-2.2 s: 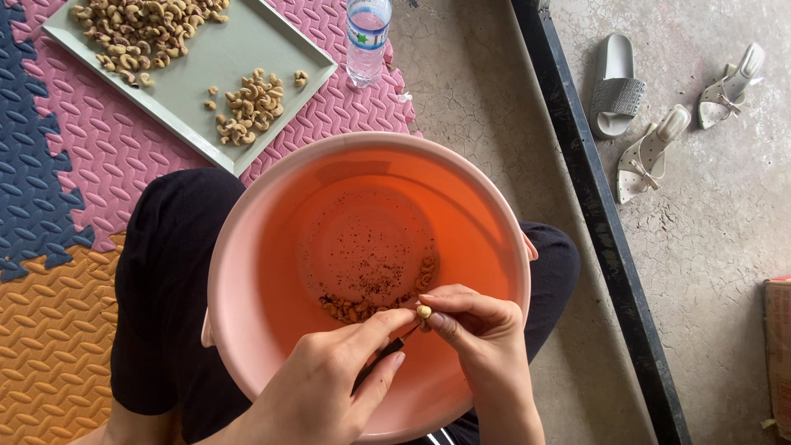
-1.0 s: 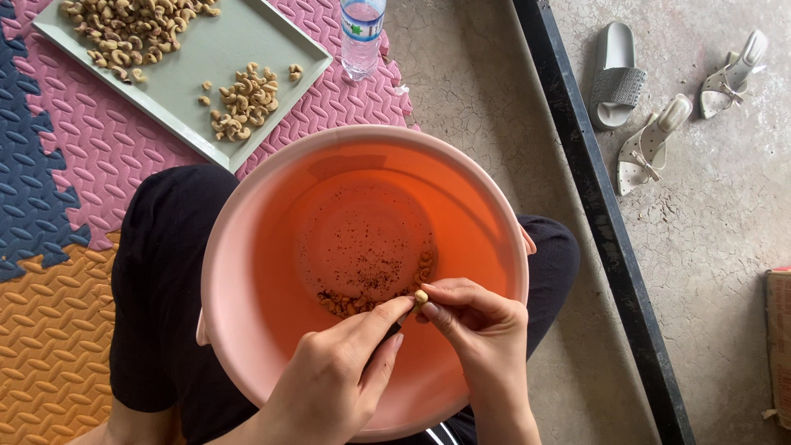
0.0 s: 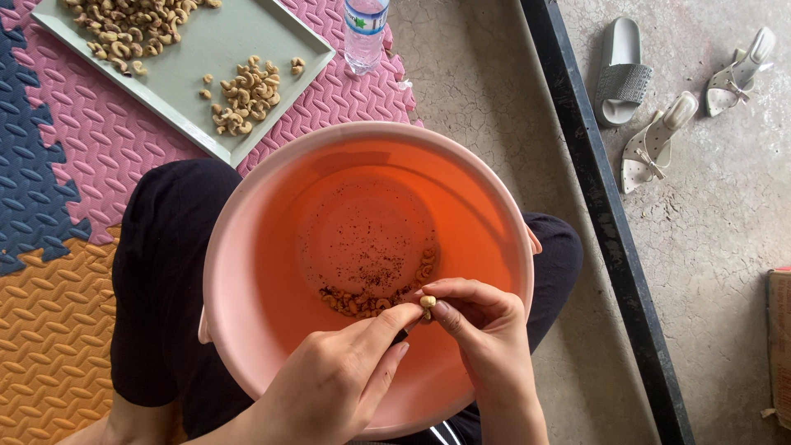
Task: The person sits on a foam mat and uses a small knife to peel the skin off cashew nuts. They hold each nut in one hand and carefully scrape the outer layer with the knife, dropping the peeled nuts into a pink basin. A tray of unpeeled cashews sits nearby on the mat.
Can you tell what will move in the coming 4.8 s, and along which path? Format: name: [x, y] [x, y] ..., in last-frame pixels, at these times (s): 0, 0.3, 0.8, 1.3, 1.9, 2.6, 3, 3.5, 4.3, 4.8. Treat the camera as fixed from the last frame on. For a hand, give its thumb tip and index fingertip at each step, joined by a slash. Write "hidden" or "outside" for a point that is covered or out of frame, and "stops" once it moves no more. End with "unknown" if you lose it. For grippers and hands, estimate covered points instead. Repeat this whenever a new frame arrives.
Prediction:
small black-handled knife: [399, 336] [403, 335] [401, 331] [400, 326] [407, 312] [399, 322] [405, 313] [392, 327] [402, 323] [403, 325]
left hand: [401, 349]/[422, 306] [403, 342]/[416, 304] [393, 325]/[412, 298] [397, 334]/[405, 311] [389, 323]/[398, 305] [388, 329]/[397, 307] [379, 322]/[397, 305] [394, 331]/[406, 296] [404, 326]/[411, 288] [402, 330]/[414, 288]
right hand: [427, 307]/[425, 292] [427, 307]/[425, 291] [433, 310]/[424, 293] [428, 312]/[422, 295] [431, 310]/[422, 299] [429, 314]/[421, 293] [431, 310]/[421, 292] [432, 311]/[431, 285] [430, 325]/[439, 312] [426, 328]/[441, 318]

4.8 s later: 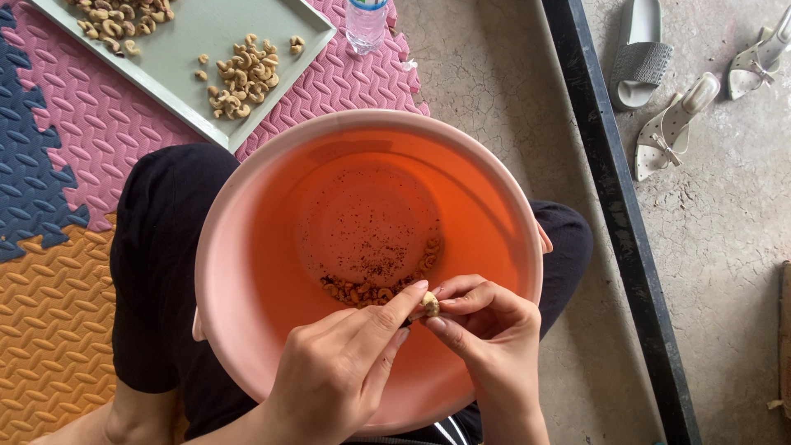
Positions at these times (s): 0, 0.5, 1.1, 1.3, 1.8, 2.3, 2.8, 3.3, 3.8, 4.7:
cashew nut: [430, 304] [430, 302] [429, 301] [428, 300] [428, 298] [425, 300] [423, 300] [422, 299] [419, 297] [412, 295]
small black-handled knife: [405, 323] hidden hidden hidden hidden [402, 317] [398, 318] [394, 318] [392, 315] [387, 311]
left hand: [405, 327]/[417, 284] [388, 320]/[415, 283] [392, 316]/[415, 279] [393, 315]/[416, 278] [395, 314]/[415, 275] [401, 321]/[413, 280] [398, 326]/[412, 279] [393, 324]/[410, 279] [389, 324]/[408, 278] [383, 319]/[403, 277]
right hand: [429, 324]/[446, 315] [430, 320]/[444, 316] [429, 319]/[443, 315] [428, 319]/[442, 316] [428, 315]/[443, 319] [424, 319]/[441, 317] [422, 319]/[439, 320] [419, 318]/[435, 318] [419, 317]/[434, 317] [414, 315]/[429, 314]

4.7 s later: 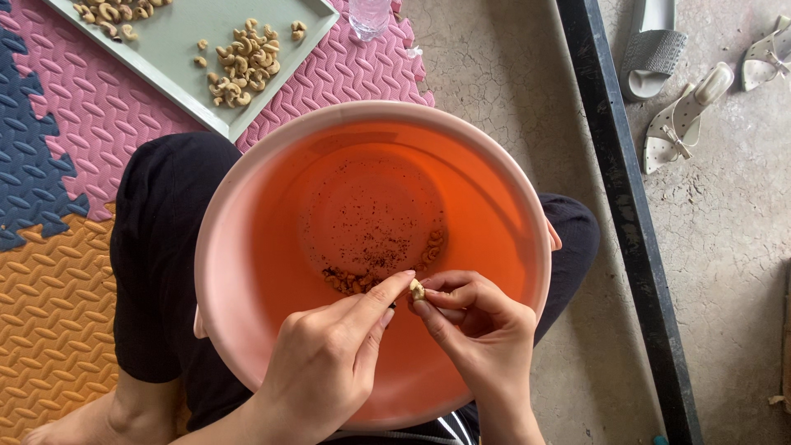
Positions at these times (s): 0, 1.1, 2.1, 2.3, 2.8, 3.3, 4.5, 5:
cashew nut: [417, 290] [432, 290] [430, 291] [432, 292] [432, 295] [436, 292] [435, 297] [431, 298]
small black-handled knife: [391, 307] hidden hidden hidden hidden [395, 310] hidden [407, 315]
left hand: [386, 315]/[407, 272] [403, 309]/[420, 275] [402, 313]/[417, 277] [397, 311]/[419, 275] [385, 308]/[420, 278] [405, 309]/[430, 279] [402, 319]/[426, 289] [405, 320]/[417, 280]
right hand: [418, 311]/[433, 310] [432, 309]/[429, 269] [434, 307]/[426, 268] [434, 309]/[428, 272] [434, 312]/[430, 275] [433, 310]/[436, 279] [432, 317]/[437, 280] [424, 317]/[428, 282]

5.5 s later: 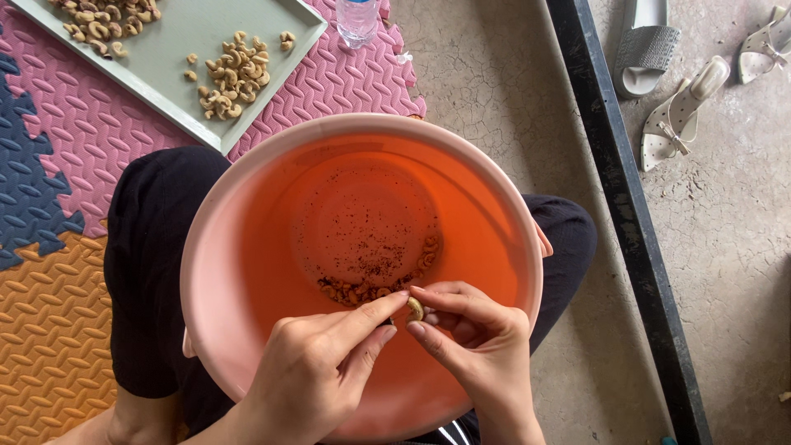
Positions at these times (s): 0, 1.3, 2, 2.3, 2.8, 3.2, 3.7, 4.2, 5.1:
cashew nut: [415, 309] [417, 306] [415, 309] [414, 309] [417, 311] [417, 311] [418, 308] [416, 304] [380, 292]
small black-handled knife: [384, 324] hidden hidden hidden hidden hidden [374, 321] [355, 320] [347, 296]
left hand: [389, 332]/[401, 291] [385, 322]/[408, 295] [377, 328]/[406, 300] [379, 330]/[405, 300] [390, 331]/[408, 302] [384, 332]/[409, 305] [389, 323]/[411, 301] [382, 312]/[377, 311] [379, 302]/[373, 295]
right hand: [409, 329]/[413, 290] [409, 325]/[412, 289] [407, 329]/[415, 291] [407, 329]/[415, 291] [410, 331]/[414, 295] [411, 334]/[416, 297] [410, 331]/[415, 298] [410, 326]/[414, 284] outside

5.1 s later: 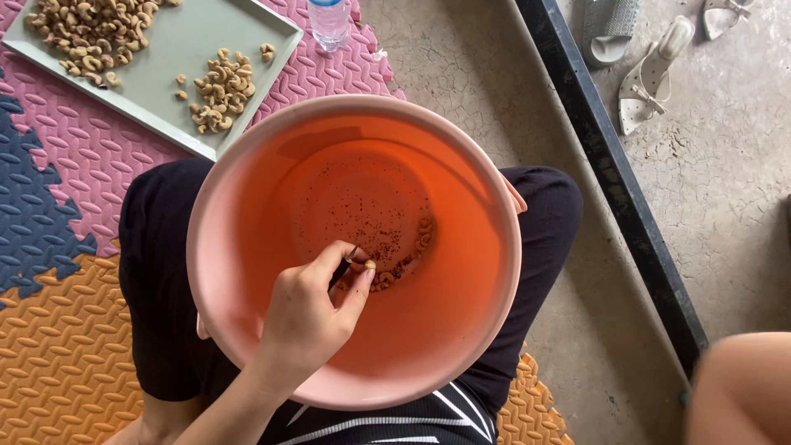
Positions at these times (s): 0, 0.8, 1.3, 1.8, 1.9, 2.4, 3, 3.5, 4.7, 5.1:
cashew nut: [370, 265] [367, 285] [371, 281] [361, 275] [358, 271] [368, 271] [374, 268] [386, 267] [407, 273] [407, 274]
small black-handled knife: [340, 271] [343, 286] [348, 280] [336, 277] [330, 274] [323, 281] [330, 285] [319, 271] [379, 286] [375, 294]
left hand: [369, 273]/[364, 268] [367, 293]/[355, 273] [369, 288]/[357, 270] [361, 283]/[351, 269] [359, 280]/[352, 270] [366, 275]/[366, 277] [379, 280]/[372, 266] [360, 261]/[361, 259] [376, 293]/[389, 254] [384, 296]/[383, 269]
right hand: outside [550, 401]/[561, 413] [547, 406]/[552, 429] [489, 316]/[515, 195] [461, 319]/[481, 213] [411, 281]/[420, 239] [379, 285]/[375, 260] [386, 279]/[383, 258] [412, 287]/[413, 258] [410, 295]/[406, 251]

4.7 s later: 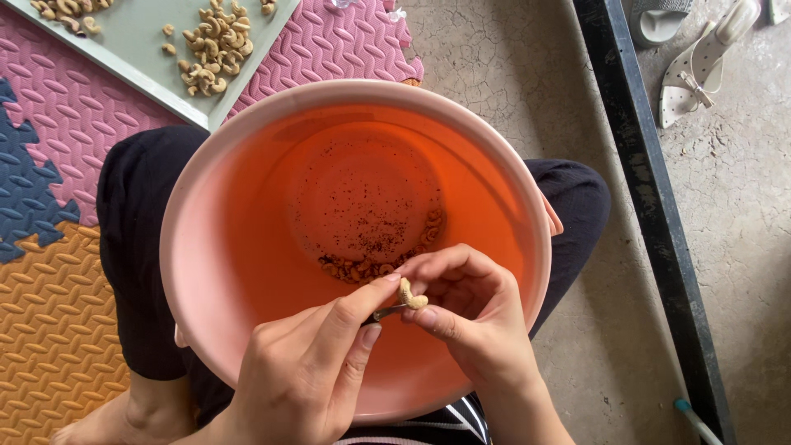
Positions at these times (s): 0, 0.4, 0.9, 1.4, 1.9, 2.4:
small black-handled knife: [374, 318] [370, 326] [381, 311] [367, 314] [353, 317] [339, 320]
left hand: [371, 325]/[390, 278] [381, 330]/[381, 294] [377, 315]/[385, 283] [372, 311]/[395, 285] [375, 317]/[385, 285] [366, 310]/[388, 283]
right hand: [414, 315]/[419, 277] [411, 322]/[411, 266] [407, 327]/[407, 273] [404, 329]/[411, 286] [401, 329]/[405, 281] [396, 327]/[404, 282]

